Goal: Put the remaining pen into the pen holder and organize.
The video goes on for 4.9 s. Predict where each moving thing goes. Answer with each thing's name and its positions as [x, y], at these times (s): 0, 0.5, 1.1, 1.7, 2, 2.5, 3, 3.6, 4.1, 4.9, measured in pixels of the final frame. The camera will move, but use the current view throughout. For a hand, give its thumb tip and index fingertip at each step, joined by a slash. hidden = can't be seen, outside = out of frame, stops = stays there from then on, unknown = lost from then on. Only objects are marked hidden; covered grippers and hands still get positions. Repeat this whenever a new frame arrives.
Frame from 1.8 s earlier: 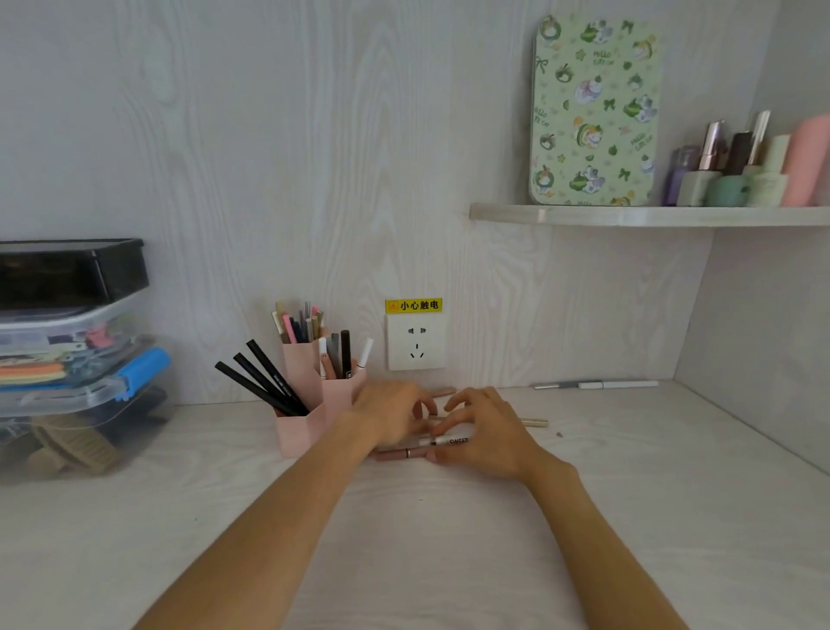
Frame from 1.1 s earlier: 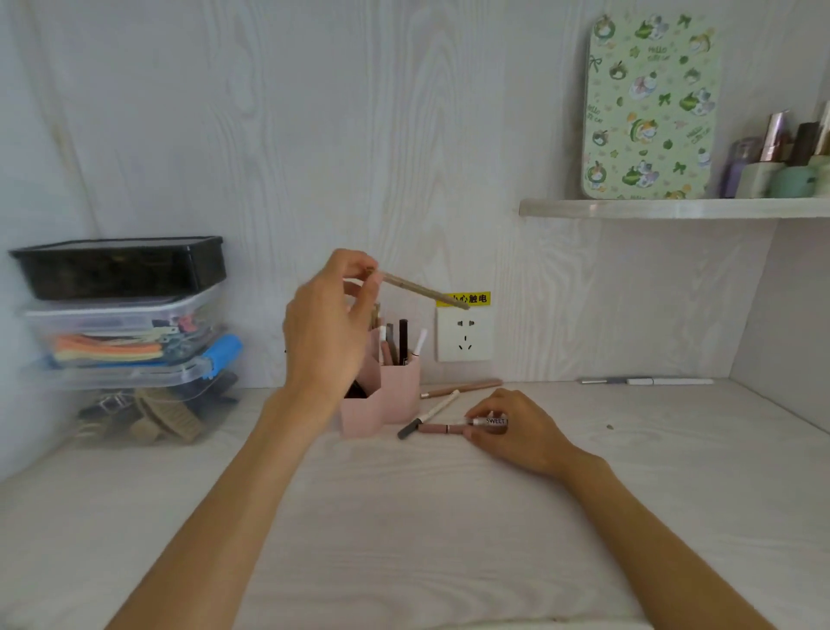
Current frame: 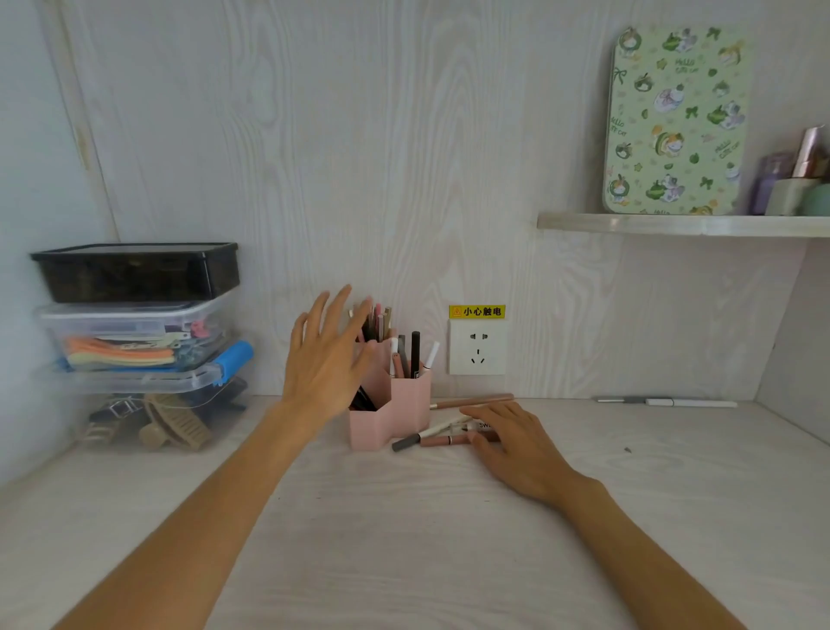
short dusty-pink pen: [455, 439] [442, 440] [480, 361] [409, 337] [418, 361] stops
cream pen with grey cap: [431, 433] [431, 433] [404, 443] [406, 446] [402, 442] [381, 420] [348, 389] [375, 322] [389, 342] [405, 366]
long rose-gold pen: [472, 401] [472, 401] [472, 401] [472, 401] [472, 401] [472, 401] [464, 433] [459, 433] [455, 420] [442, 426]
left hand: [370, 341]/[365, 301] [398, 457]/[399, 448] [358, 444]/[362, 441] [363, 442]/[359, 440] [363, 441]/[359, 440] [351, 402]/[350, 395] [303, 375]/[302, 361] [356, 295]/[352, 273] [407, 358]/[405, 357] [410, 434]/[413, 438]
right hand: [470, 430]/[459, 405] [453, 441]/[435, 426] [480, 343]/[483, 339] [409, 319]/[415, 292] [424, 358]/[418, 338] [468, 407]/[466, 384] [467, 416]/[463, 415] [476, 424]/[448, 424] [506, 411]/[477, 397] [481, 418]/[480, 407]

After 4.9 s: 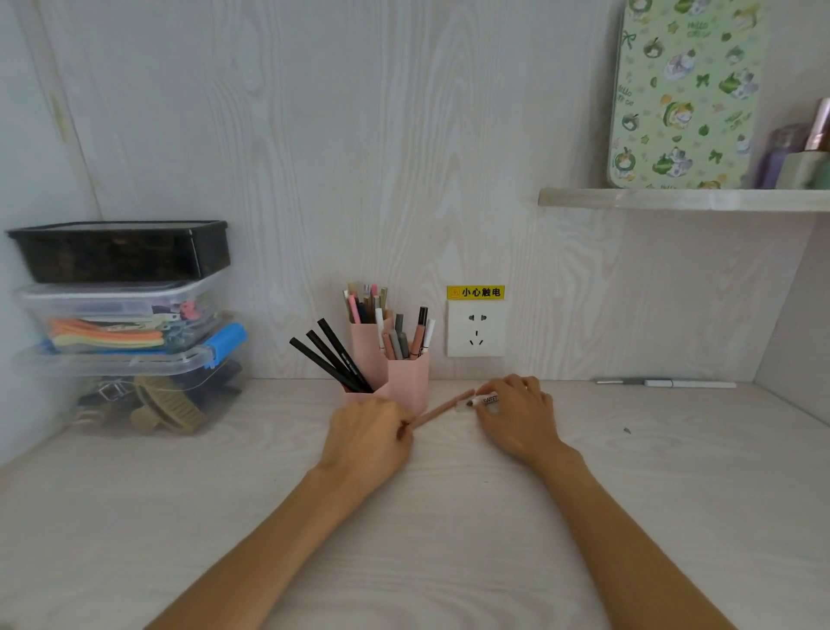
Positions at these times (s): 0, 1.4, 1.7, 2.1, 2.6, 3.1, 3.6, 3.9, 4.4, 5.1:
white pen with black lettering: [485, 400] [357, 343] [351, 357] [347, 362] stops
long rose-gold pen: [440, 409] [356, 433] [358, 435] [363, 436] [359, 407] [339, 322] [383, 281] [383, 280] hidden hidden
left hand: [408, 417]/[411, 421] [356, 419]/[345, 421] [358, 420]/[343, 425] [350, 429]/[353, 423] [353, 398]/[352, 393] [299, 294]/[291, 278] [371, 237]/[370, 219] [368, 233]/[367, 220] [392, 304]/[386, 307] [600, 379]/[613, 361]
right hand: [480, 400]/[478, 390] [350, 335]/[349, 301] [348, 347]/[338, 320] [349, 336]/[322, 307] [403, 381]/[423, 354] [412, 394]/[418, 377] [404, 401]/[417, 380] [403, 401]/[418, 379] [404, 404]/[415, 381] [712, 417]/[690, 397]

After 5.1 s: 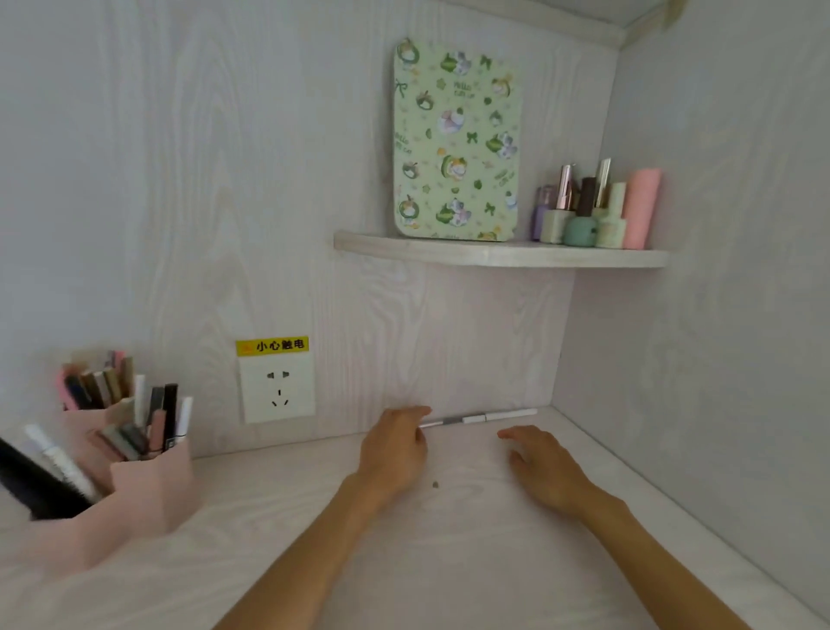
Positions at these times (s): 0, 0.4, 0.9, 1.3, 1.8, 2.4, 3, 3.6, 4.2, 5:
slim white pen: [501, 416] [491, 419] [439, 459] [293, 477] [225, 356] [158, 379] [148, 391] stops
grey and silver pen tool: [453, 421] [458, 420] [385, 462] [187, 542] [121, 568] [124, 566] [90, 554] outside hidden hidden
left hand: [415, 426]/[430, 403] [422, 422]/[438, 411] [325, 466]/[359, 456] [87, 570]/[140, 547] [21, 573]/[30, 567] [24, 566]/[40, 554] [1, 545]/[4, 542] outside [73, 324]/[75, 346] [67, 544]/[20, 479]
right hand: [512, 450]/[498, 430] [510, 423]/[496, 402] [446, 459]/[435, 454] [300, 483]/[284, 483] [199, 355]/[211, 319] [112, 360]/[138, 336] [190, 451]/[212, 401] [134, 482]/[180, 431] [140, 480]/[183, 428] [130, 492]/[185, 437]

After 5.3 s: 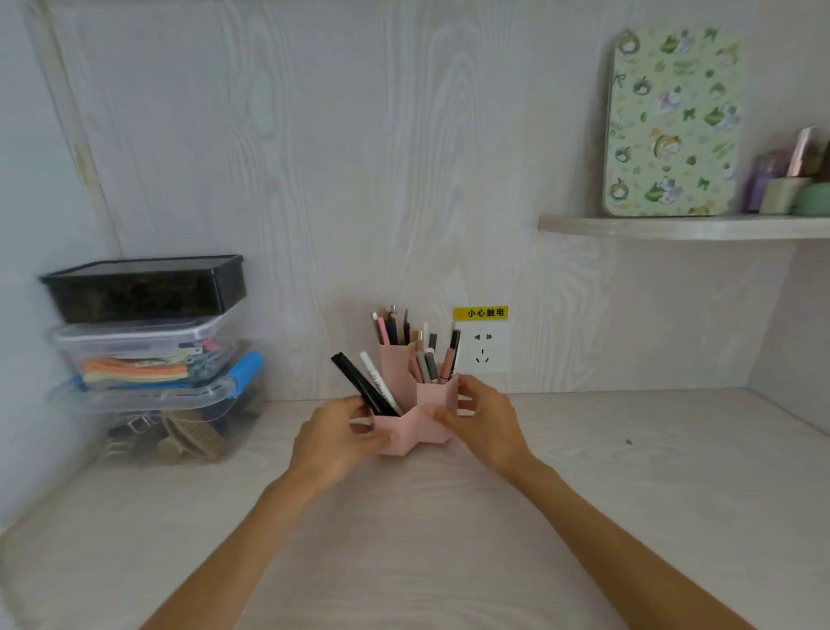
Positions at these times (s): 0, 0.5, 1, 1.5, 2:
pink pen holder: [412, 404] [693, 400] [744, 398] [744, 384] [752, 385]
left hand: [394, 440]/[390, 411] [681, 430]/[654, 375] [703, 415]/[668, 378] [739, 400]/[714, 386] [757, 402]/[716, 385]
right hand: [426, 408]/[441, 391] [715, 412]/[734, 395] [771, 404]/[820, 379] [766, 411]/[773, 383] [783, 408]/[786, 376]

